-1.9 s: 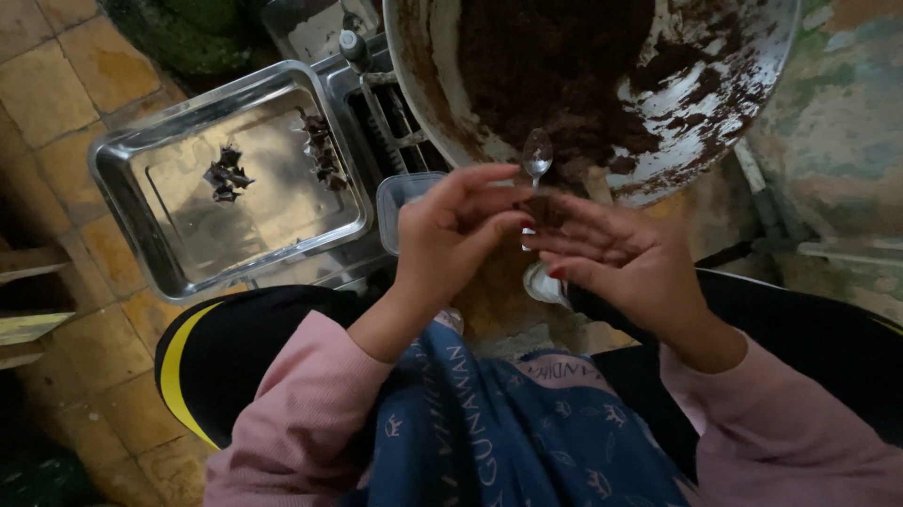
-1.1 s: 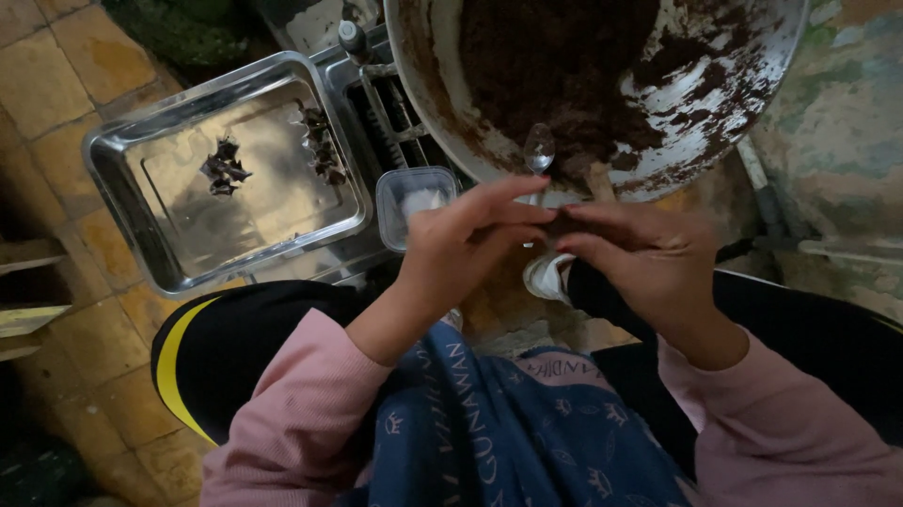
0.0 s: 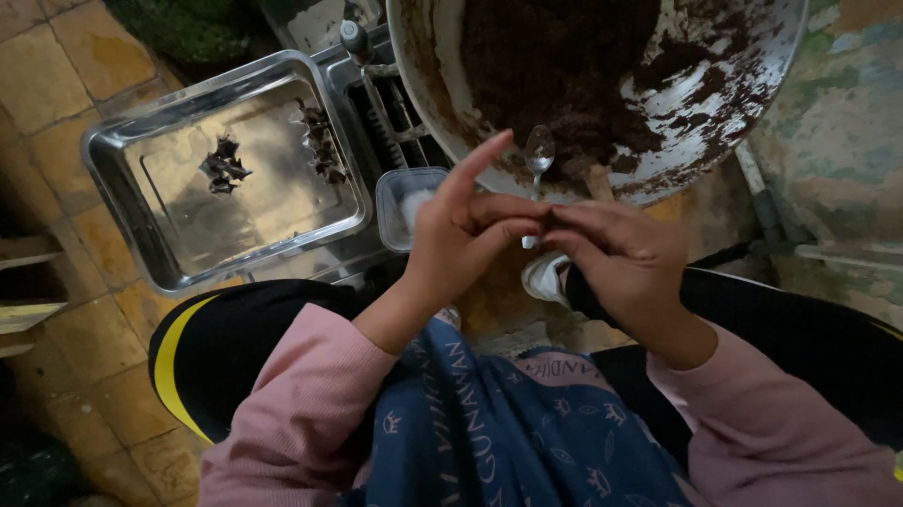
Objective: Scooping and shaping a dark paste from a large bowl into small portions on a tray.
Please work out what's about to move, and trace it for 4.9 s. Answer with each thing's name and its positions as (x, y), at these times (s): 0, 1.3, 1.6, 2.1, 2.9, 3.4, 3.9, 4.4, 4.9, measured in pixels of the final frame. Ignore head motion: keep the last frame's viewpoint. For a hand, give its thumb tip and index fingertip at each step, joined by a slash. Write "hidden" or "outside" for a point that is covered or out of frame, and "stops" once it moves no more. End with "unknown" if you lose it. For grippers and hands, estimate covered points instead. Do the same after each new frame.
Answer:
left hand: (538, 224)/(504, 129) (545, 229)/(508, 132) (536, 221)/(505, 130) (534, 224)/(517, 157) (543, 238)/(505, 155) (543, 239)/(501, 138) (546, 237)/(499, 137) (531, 220)/(478, 117) (545, 233)/(493, 128)
right hand: (549, 233)/(561, 209) (554, 231)/(563, 202) (560, 221)/(570, 185) (560, 223)/(570, 197) (567, 222)/(565, 218) (567, 229)/(572, 213) (566, 227)/(571, 213) (594, 222)/(594, 183) (561, 225)/(570, 206)

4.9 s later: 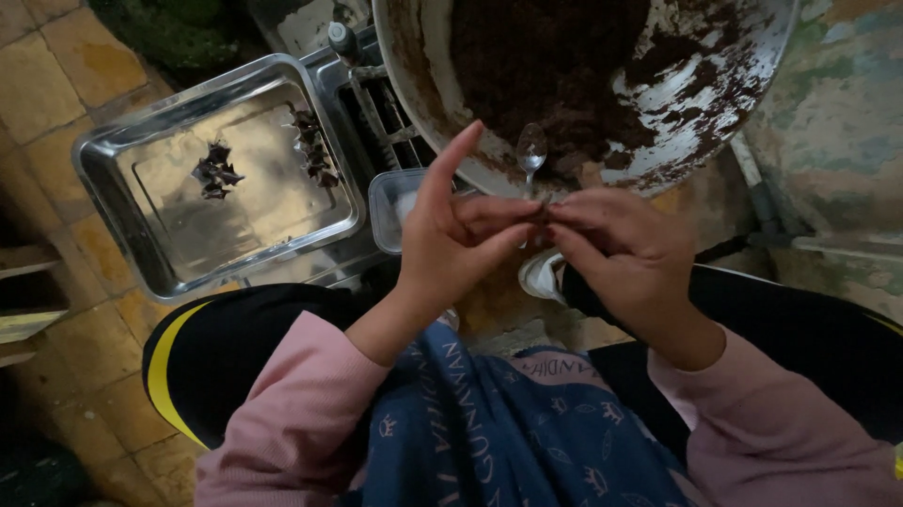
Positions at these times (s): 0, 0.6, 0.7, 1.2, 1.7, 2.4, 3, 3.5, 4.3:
dark paste portion in clear wrapper: (543, 215) (550, 216) (548, 219) (536, 204) (441, 217) (237, 180) (328, 190) (351, 189) hidden
left hand: (532, 235)/(477, 131) (533, 248)/(479, 136) (535, 241)/(482, 143) (501, 227)/(453, 129) (409, 250)/(329, 171) (187, 218)/(39, 160) (190, 182)/(139, 133) (186, 173)/(132, 126) (217, 171)/(196, 182)
right hand: (549, 226)/(557, 208) (559, 230)/(562, 211) (555, 230)/(560, 214) (560, 225)/(556, 203) (431, 238)/(425, 223) (203, 196)/(192, 182) (318, 195)/(315, 191) (349, 197)/(336, 181) (337, 202)/(338, 190)

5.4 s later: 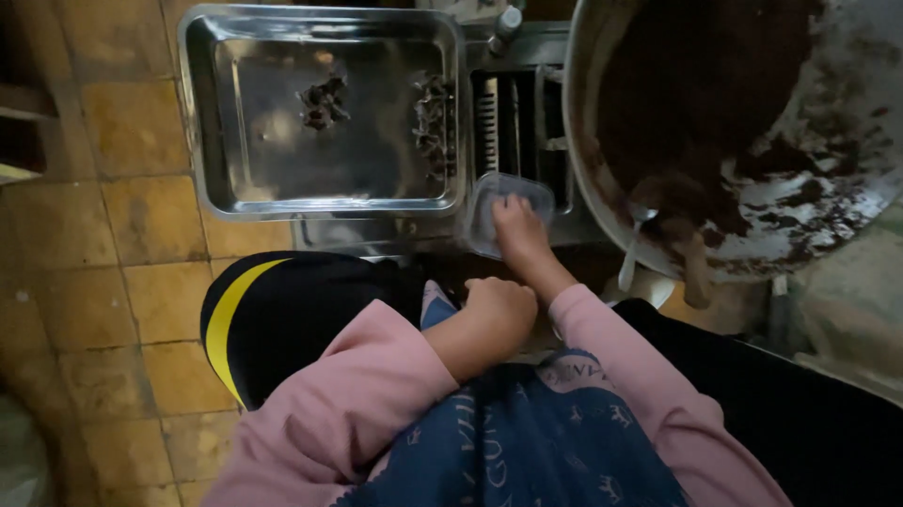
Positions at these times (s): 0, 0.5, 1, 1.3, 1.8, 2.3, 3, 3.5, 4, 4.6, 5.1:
metal spoon: (636, 232) (636, 232) (636, 232) (636, 232) (636, 232) (636, 232) (636, 232) (635, 231) (673, 232) (783, 241) (763, 238)
clear plastic wrapper sheet: hidden hidden hidden (504, 204) (515, 206) (540, 197) (604, 259) (657, 260) (717, 243) (701, 242) (692, 242)
small clear plastic tub: (508, 215) (513, 205) stops
left hand: (512, 321)/(509, 304) (506, 316)/(509, 289) (503, 305)/(510, 284) (492, 285)/(494, 283) (493, 236)/(489, 235) (535, 207)/(544, 181) (594, 262)/(602, 247) (637, 274)/(667, 241) (689, 240)/(718, 233) (692, 242)/(701, 230) (676, 247)/(693, 220)
right hand: (505, 234)/(502, 214) (502, 212)/(507, 198) (500, 208)/(504, 210) (503, 206)/(503, 206) (522, 208)/(521, 194) (558, 208)/(550, 194) (686, 267)/(678, 248) (656, 242)/(681, 275) (704, 248)/(702, 251) (814, 247)/(802, 254) (803, 253)/(784, 261)

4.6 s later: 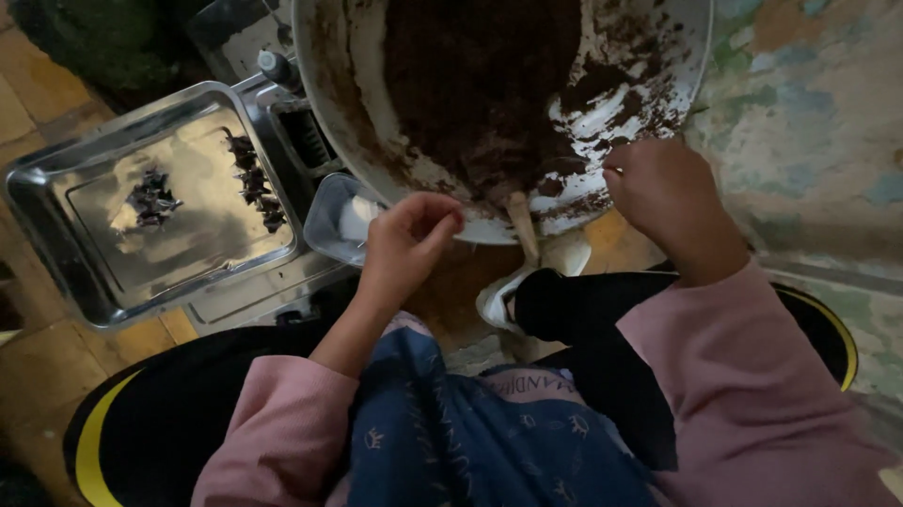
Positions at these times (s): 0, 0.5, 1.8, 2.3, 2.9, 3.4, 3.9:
metal spoon: (607, 168) (601, 168) (520, 177) (527, 173) (536, 174) (546, 174) (598, 147)
clear plastic wrapper sheet: (463, 215) (477, 213) (469, 208) (468, 205) (472, 206) (479, 204) (481, 197)
left hand: (454, 219)/(458, 204) (462, 224)/(469, 191) (451, 208)/(458, 181) (453, 204)/(460, 179) (450, 204)/(461, 177) (461, 214)/(465, 173) (462, 212)/(467, 170)
right hand: (606, 171)/(609, 179) (617, 176)/(611, 188) (575, 213)/(559, 191) (577, 206)/(569, 188) (584, 203)/(575, 187) (595, 202)/(586, 184) (642, 176)/(634, 155)

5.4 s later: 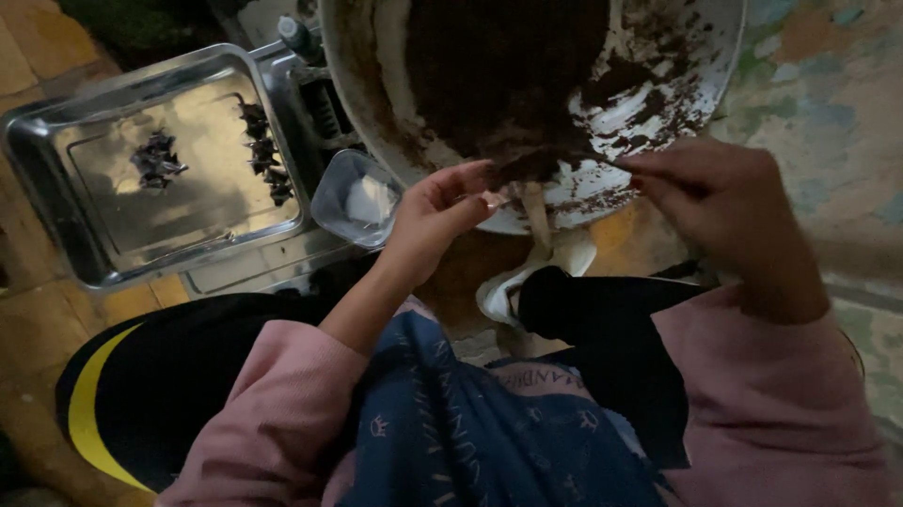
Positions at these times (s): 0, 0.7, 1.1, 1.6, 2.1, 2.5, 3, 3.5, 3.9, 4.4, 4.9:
metal spoon: (576, 156) (533, 155) (534, 154) (560, 143) (532, 153) (533, 154) (548, 146) (590, 140) (592, 175) (599, 185) (614, 206)
clear plastic wrapper sheet: (497, 193) (487, 162) (479, 158) (490, 166) (474, 152) (473, 153) (476, 154) (469, 146) (472, 148) (502, 179) (505, 195)
left hand: (487, 201)/(492, 163) (473, 189)/(475, 146) (468, 188)/(472, 141) (462, 184)/(474, 142) (454, 183)/(469, 139) (455, 190)/(468, 144) (459, 193)/(473, 137) (440, 174)/(456, 127) (459, 194)/(460, 132) (488, 220)/(492, 152) (476, 209)/(490, 154)
right hand: (635, 184)/(627, 157) (596, 178)/(587, 162) (597, 175)/(589, 162) (612, 173)/(606, 153) (596, 178)/(592, 168) (596, 175)/(588, 163) (609, 155)/(598, 155) (627, 156)/(616, 150) (622, 184)/(613, 197) (535, 221)/(523, 169) (494, 231)/(521, 165)

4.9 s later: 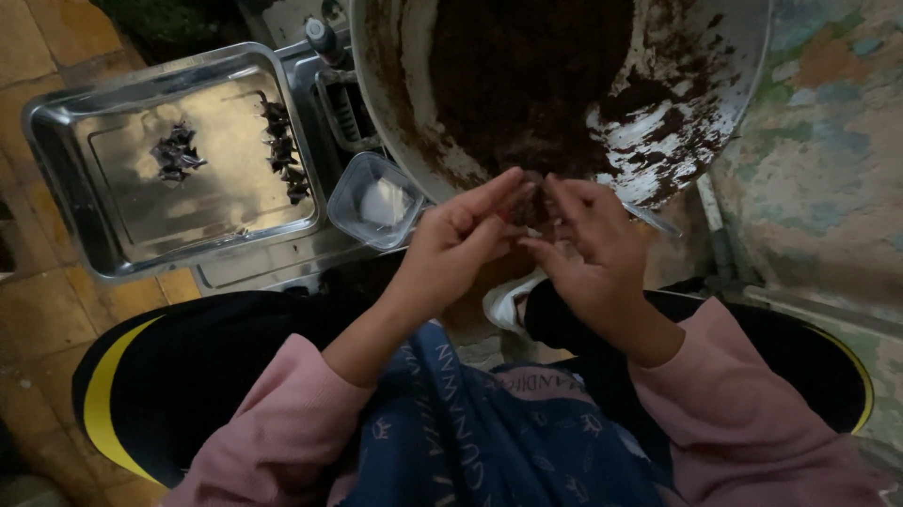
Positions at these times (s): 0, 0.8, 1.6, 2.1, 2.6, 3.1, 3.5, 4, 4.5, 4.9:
clear plastic wrapper sheet: (532, 206) (535, 214) (546, 220) (540, 230) (542, 234) (540, 227) (549, 223) (554, 229) (556, 243) (557, 240)
left hand: (502, 217)/(518, 164) (517, 235)/(526, 162) (535, 243)/(533, 201) (542, 240)/(539, 201) (538, 243)/(537, 220) (529, 225)/(530, 201) (535, 230)/(536, 211) (531, 228)/(539, 212) (543, 247)/(550, 235) (537, 244)/(543, 231)
right hand: (518, 241)/(550, 177) (526, 239)/(547, 195) (547, 246)/(568, 208) (548, 250)/(555, 212) (541, 250)/(548, 221) (544, 237)/(546, 224) (560, 231)/(567, 214) (582, 227)/(587, 202) (564, 246)/(567, 223) (568, 250)/(576, 230)

